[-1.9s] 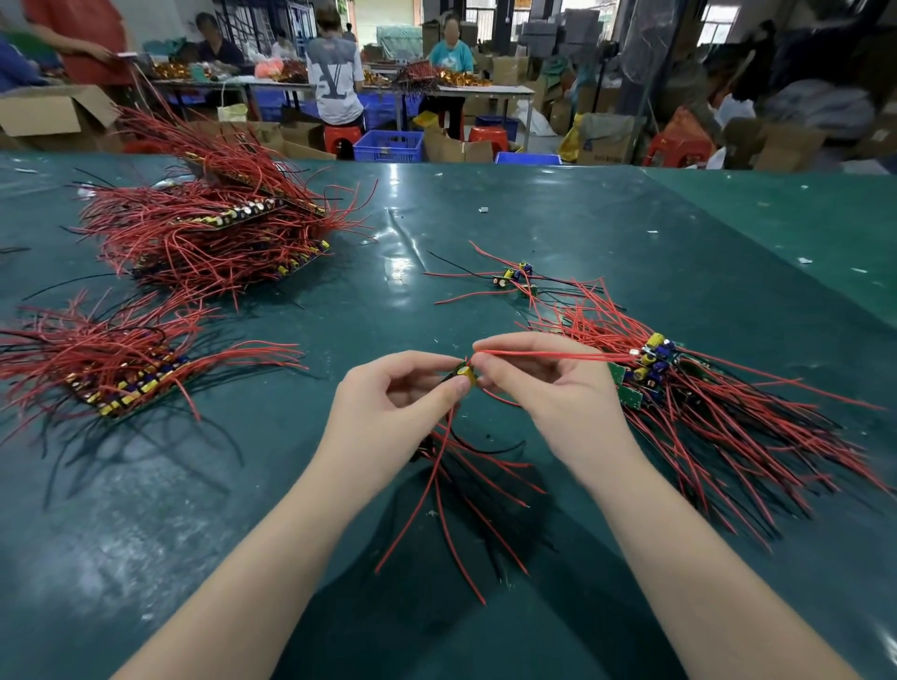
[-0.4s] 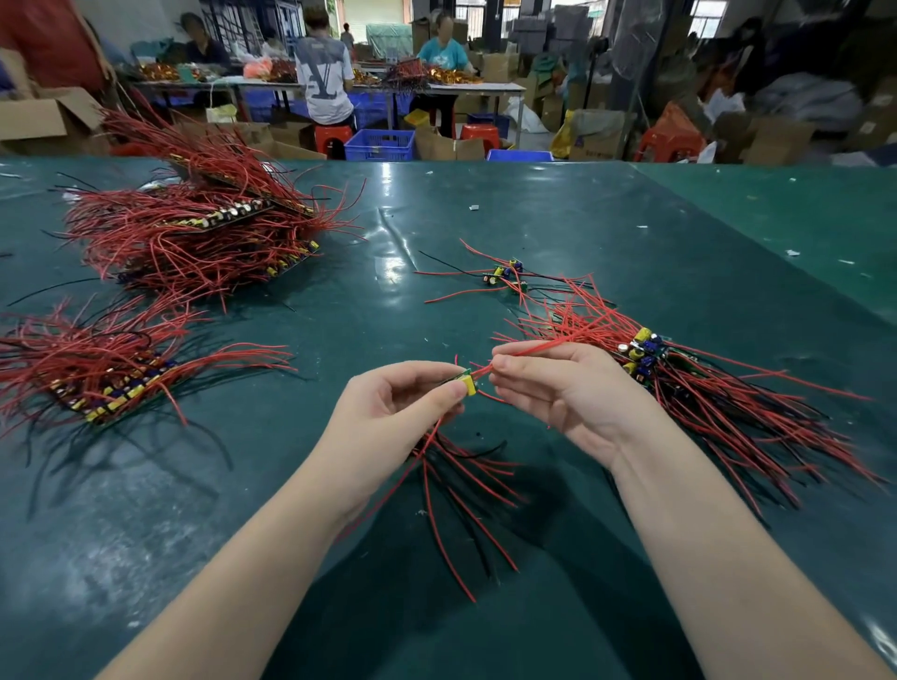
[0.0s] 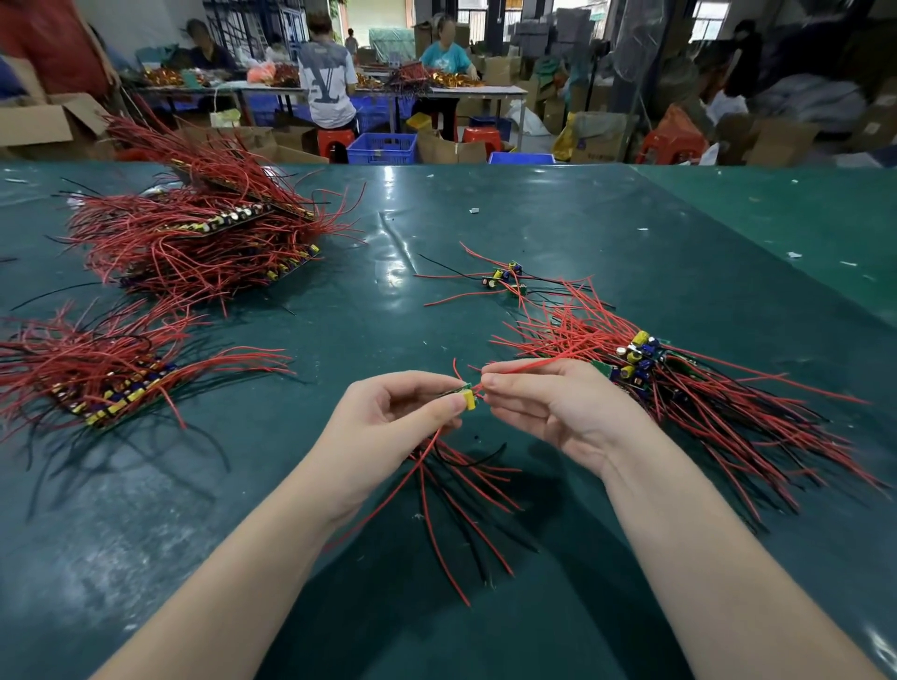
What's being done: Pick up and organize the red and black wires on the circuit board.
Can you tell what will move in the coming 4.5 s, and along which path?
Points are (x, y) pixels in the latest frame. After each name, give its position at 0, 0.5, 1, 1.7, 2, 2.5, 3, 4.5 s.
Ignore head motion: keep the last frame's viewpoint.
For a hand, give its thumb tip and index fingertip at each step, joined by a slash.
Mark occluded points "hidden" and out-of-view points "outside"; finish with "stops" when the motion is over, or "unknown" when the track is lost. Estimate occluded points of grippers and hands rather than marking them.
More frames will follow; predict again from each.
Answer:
small circuit board with red and black wires: (467, 398) (447, 376) (464, 396) (432, 365) (428, 372) (428, 374) (418, 366) (364, 337)
left hand: (463, 402)/(470, 391) (441, 381)/(456, 378) (461, 404)/(476, 399) (429, 375)/(436, 363) (436, 381)/(440, 369) (425, 379)/(434, 371) (414, 367)/(424, 364) (360, 336)/(367, 333)
right hand: (481, 382)/(477, 374) (511, 329)/(495, 343) (539, 322)/(512, 343) (447, 396)/(442, 397) (453, 406)/(448, 410) (470, 378)/(457, 374) (456, 383)/(441, 398) (485, 367)/(484, 405)

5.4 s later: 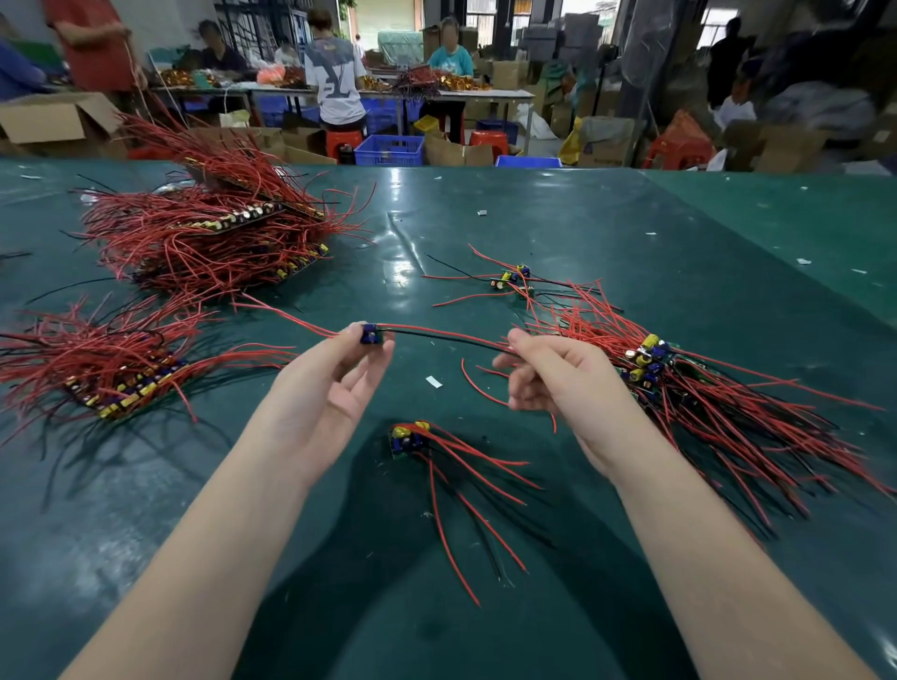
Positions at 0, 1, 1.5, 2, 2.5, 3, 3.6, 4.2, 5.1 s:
small circuit board with red and black wires: (370, 334) (426, 356) (425, 354) (412, 354) (426, 350) (429, 355) (439, 343) (438, 344) (495, 324)
left hand: (361, 327)/(366, 331) (417, 353)/(421, 351) (418, 350)/(422, 350) (407, 351)/(409, 348) (395, 344)/(421, 345) (360, 345)/(360, 328) (329, 330)/(339, 327) (309, 329)/(309, 322) (327, 332)/(355, 327)
right hand: (504, 331)/(494, 363) (477, 356)/(469, 346) (504, 336)/(476, 345) (547, 323)/(497, 341) (568, 333)/(514, 340) (572, 329)/(518, 339) (583, 328)/(531, 335) (580, 326)/(530, 338) (647, 300)/(598, 296)

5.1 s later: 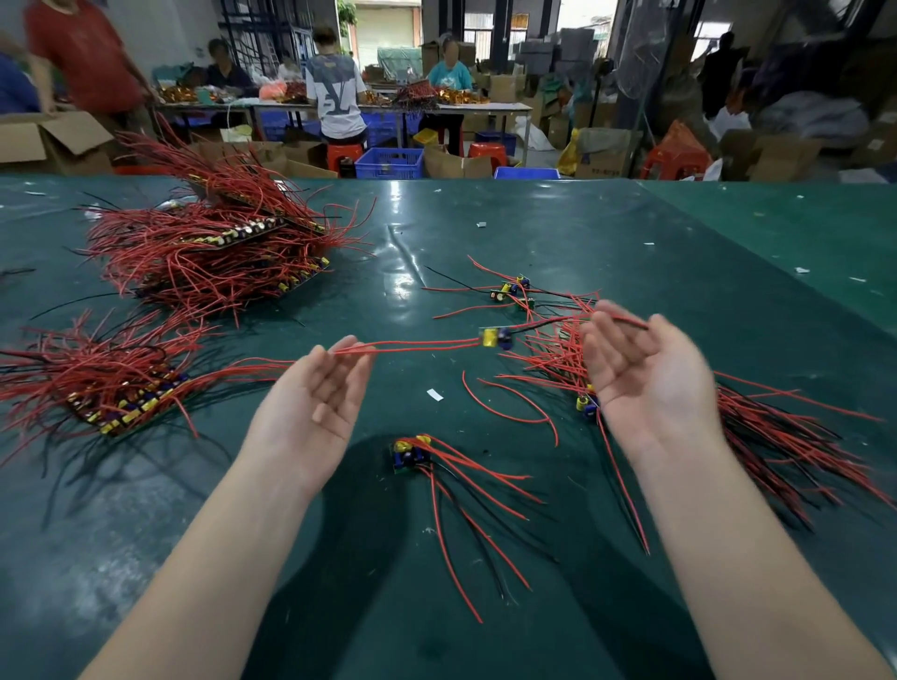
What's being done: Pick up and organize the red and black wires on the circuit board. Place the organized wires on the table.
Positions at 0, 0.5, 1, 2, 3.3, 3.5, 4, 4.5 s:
small circuit board with red and black wires: (496, 338) (631, 331) (667, 352) hidden hidden hidden hidden hidden
small circuit board with red and black wires: (422, 449) (422, 449) (422, 449) (422, 449) (459, 398) (460, 402) (459, 403) (468, 393)
small circuit board with red and black wires: (402, 453) (402, 453) (402, 453) (402, 453) (439, 398) (441, 403) (441, 403) (446, 393)
left hand: (329, 347)/(356, 342) (361, 365)/(386, 360) (359, 361)/(380, 358) (374, 371)/(395, 369) (441, 402)/(444, 382) (443, 409)/(449, 396) (442, 407)/(445, 399) (440, 408)/(450, 378)
right hand: (647, 313)/(598, 310) (798, 336)/(738, 312) (823, 405)/(777, 385) (596, 403)/(678, 318) (463, 426)/(449, 400) (468, 428)/(450, 394) (467, 441)/(448, 396) (471, 422)/(457, 388)

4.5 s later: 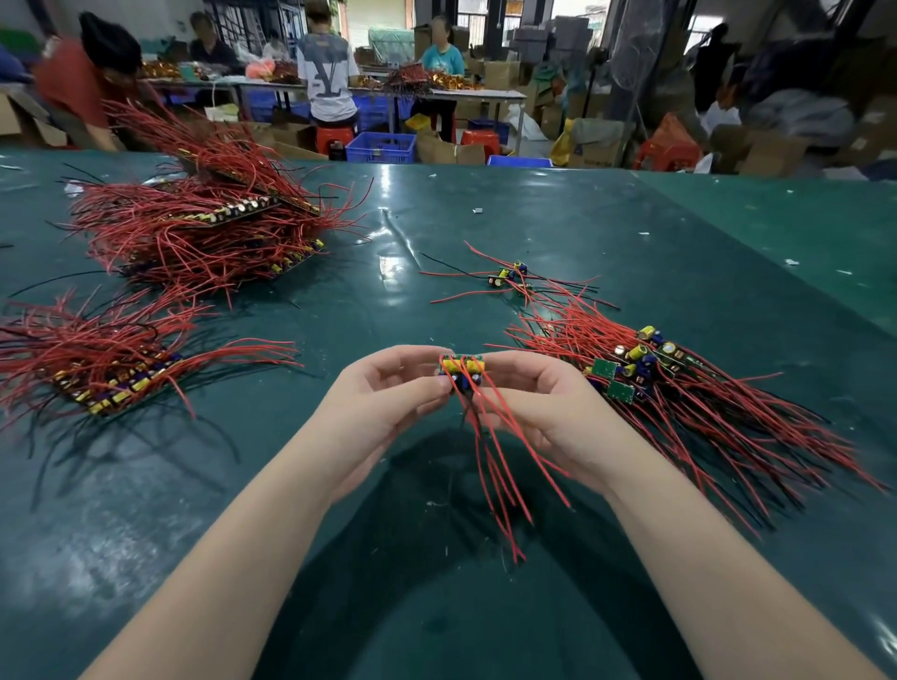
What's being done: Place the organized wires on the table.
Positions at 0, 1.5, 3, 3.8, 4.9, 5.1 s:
small circuit board with red and black wires: (451, 372) (461, 377) (374, 379) (374, 379) hidden hidden
left hand: (444, 387)/(453, 357) (455, 392)/(474, 387) (473, 403)/(497, 403) (462, 372)/(478, 415) (445, 370)/(469, 365) (472, 373)/(479, 363)
right hand: (477, 399)/(462, 367) (490, 390)/(470, 379) (468, 378)/(460, 345) (494, 348)/(494, 343) stops

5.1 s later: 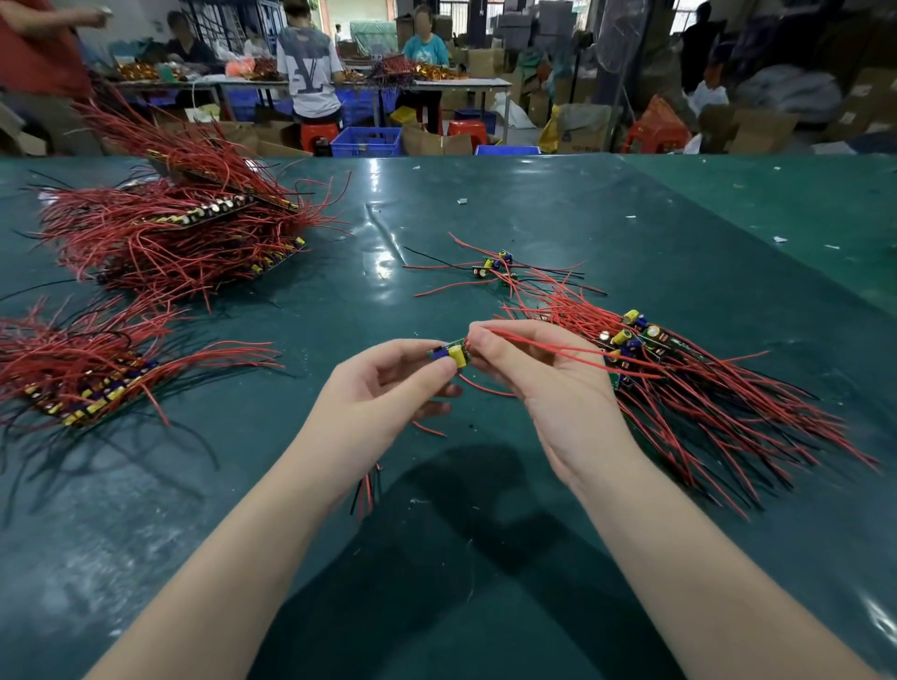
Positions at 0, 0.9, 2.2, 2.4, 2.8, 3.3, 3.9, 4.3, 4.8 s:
small circuit board with red and black wires: (448, 356) (447, 370) (436, 364) (433, 362) (438, 366) (440, 358) (428, 348) (423, 348) (419, 350)
left hand: (446, 366)/(456, 356) (444, 381)/(449, 360) (446, 374)/(452, 363) (441, 366)/(455, 361) (438, 367)/(461, 364) (429, 356)/(453, 361) (419, 355)/(432, 358) (409, 345)/(428, 357) (407, 347)/(427, 358)
right hand: (470, 336)/(469, 329) (467, 362)/(467, 370) (464, 375)/(464, 381) (463, 371)/(464, 377) (462, 376)/(462, 383) (474, 350)/(478, 361) (497, 318)/(477, 340) (529, 290)/(498, 310) (510, 320)/(510, 326)

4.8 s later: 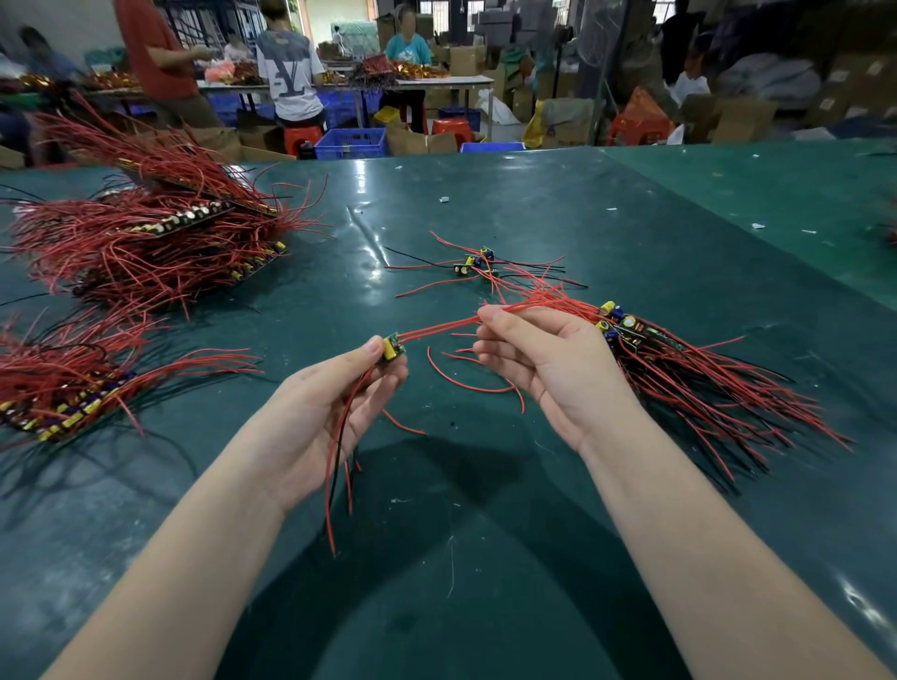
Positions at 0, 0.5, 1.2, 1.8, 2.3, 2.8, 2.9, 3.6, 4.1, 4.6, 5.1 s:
small circuit board with red and black wires: (390, 348) (383, 348) (394, 353) (397, 361) (411, 347) (425, 363) (429, 360) (434, 378) (444, 373) (454, 360) (462, 343)
left hand: (377, 345)/(397, 355) (372, 343)/(392, 351) (379, 351)/(400, 360) (383, 356)/(405, 365) (399, 360)/(428, 350) (419, 377)/(441, 393) (418, 375)/(441, 396) (424, 397)/(433, 422) (424, 394)/(435, 419) (421, 391)/(441, 409) (416, 382)/(433, 398)
right hand: (481, 314)/(480, 320) (507, 293)/(504, 300) (530, 285)/(519, 300) (534, 292)/(523, 308) (448, 344)/(430, 345) (422, 359)/(433, 359) (427, 360)/(437, 356) (428, 371)/(439, 372) (435, 368)/(432, 370) (452, 351)/(445, 355) (468, 331)/(459, 340)

